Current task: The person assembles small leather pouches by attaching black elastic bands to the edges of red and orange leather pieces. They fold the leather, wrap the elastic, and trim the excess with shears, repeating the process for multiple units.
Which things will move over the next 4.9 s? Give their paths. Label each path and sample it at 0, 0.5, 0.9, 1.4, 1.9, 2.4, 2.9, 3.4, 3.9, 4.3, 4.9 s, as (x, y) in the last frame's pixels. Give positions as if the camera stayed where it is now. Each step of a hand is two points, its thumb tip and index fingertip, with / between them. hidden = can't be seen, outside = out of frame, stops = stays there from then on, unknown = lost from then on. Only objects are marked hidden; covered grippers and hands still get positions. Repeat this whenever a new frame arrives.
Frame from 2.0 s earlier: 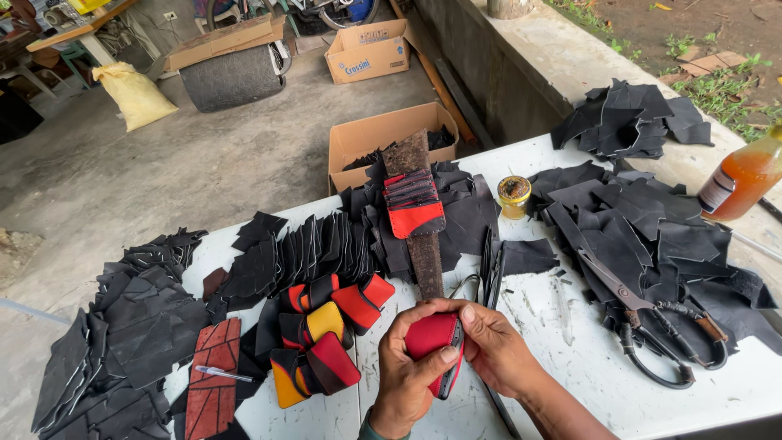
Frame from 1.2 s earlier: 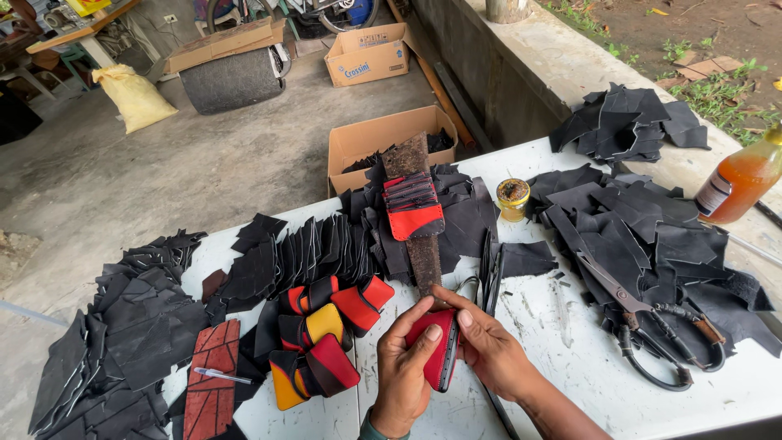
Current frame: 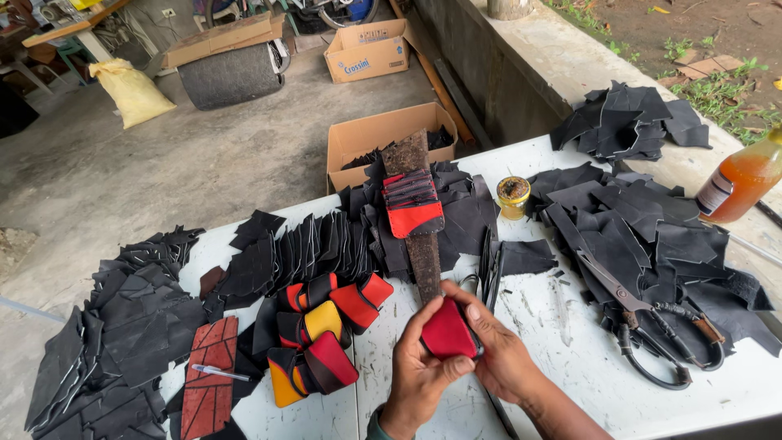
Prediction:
crimson leather pouch with black band: (447, 332) (448, 337) (443, 326) (436, 313) (437, 330) (432, 338) (427, 332) (434, 316) (420, 334) (433, 345) (436, 348)
left hand: (467, 365)/(442, 301) (466, 355)/(455, 311) (457, 333)/(446, 298) (453, 347)/(428, 303) (430, 334)/(416, 293) (444, 341)/(414, 297) (443, 337)/(426, 320) (440, 337)/(423, 298) (418, 349)/(410, 297) (436, 366)/(428, 316) (441, 359)/(430, 332)
right hand: (481, 304)/(451, 285) (484, 324)/(447, 301) (475, 316)/(445, 289) (483, 317)/(451, 285) (461, 371)/(453, 290) (461, 315)/(438, 301) (459, 321)/(429, 310) (472, 311)/(439, 302) (442, 359)/(439, 304) (445, 350)/(435, 319) (465, 358)/(444, 341)

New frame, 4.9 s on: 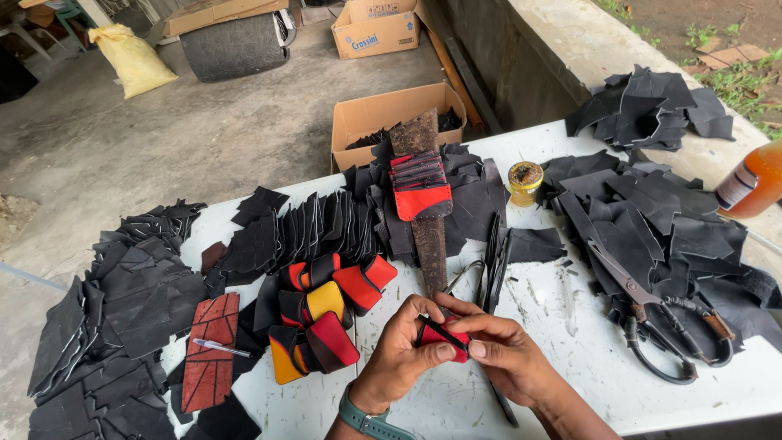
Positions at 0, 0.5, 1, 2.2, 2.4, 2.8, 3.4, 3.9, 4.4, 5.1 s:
crimson leather pouch with black band: (445, 335) (451, 344) (458, 321) (480, 303) (483, 294) (497, 285) (514, 285) (484, 316) (459, 342) (422, 274)
large metal shears: (643, 297) (643, 297) (643, 297) (639, 296) (652, 306) (559, 384) (557, 373) (643, 299) (611, 300) (611, 300)
left hand: (449, 345)/(439, 318) (454, 337)/(452, 323) (436, 330)/(449, 302) (461, 313)/(462, 282) (465, 309)/(466, 279) (474, 294)/(476, 264) (491, 297)/(493, 270) (473, 328)/(469, 300) (448, 343)/(440, 328) (359, 292)/(334, 255)
right hand: (474, 346)/(453, 328) (462, 354)/(457, 329) (456, 351)/(468, 319) (656, 351)/(679, 318) (666, 361)/(684, 345) (582, 417)/(565, 375) (568, 388)/(556, 371) (643, 341)/(680, 322) (496, 387)/(499, 319) (426, 275)/(429, 258)

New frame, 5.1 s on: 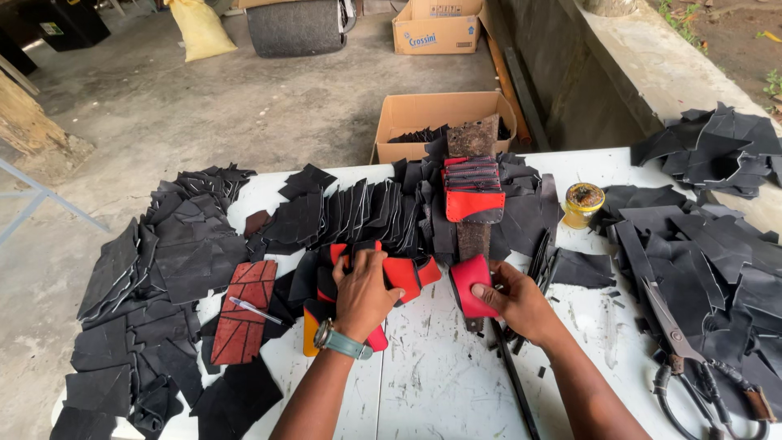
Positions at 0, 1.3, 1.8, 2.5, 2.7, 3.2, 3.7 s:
crimson leather pouch with black band: (474, 287) (464, 302) (436, 275) (434, 263) stops
nested orange leather pouches: (408, 276) (424, 299) (402, 283) (402, 271) stops
flat orange and black leather piece: (474, 207) (474, 207) (474, 207) (474, 207) (474, 207) (461, 219) (461, 229)
left hand: (401, 293)/(382, 252) (430, 314)/(424, 270) (399, 271)/(397, 260) (386, 244)/(378, 230) (433, 292)/(427, 271) (487, 342)/(475, 300) (491, 337)/(482, 301)
right hand: (474, 289)/(477, 272) (467, 304)/(465, 282) (437, 281)/(439, 253) (448, 259)/(455, 239) (480, 225)/(483, 191) (481, 231)/(471, 218) (478, 241)/(473, 234)

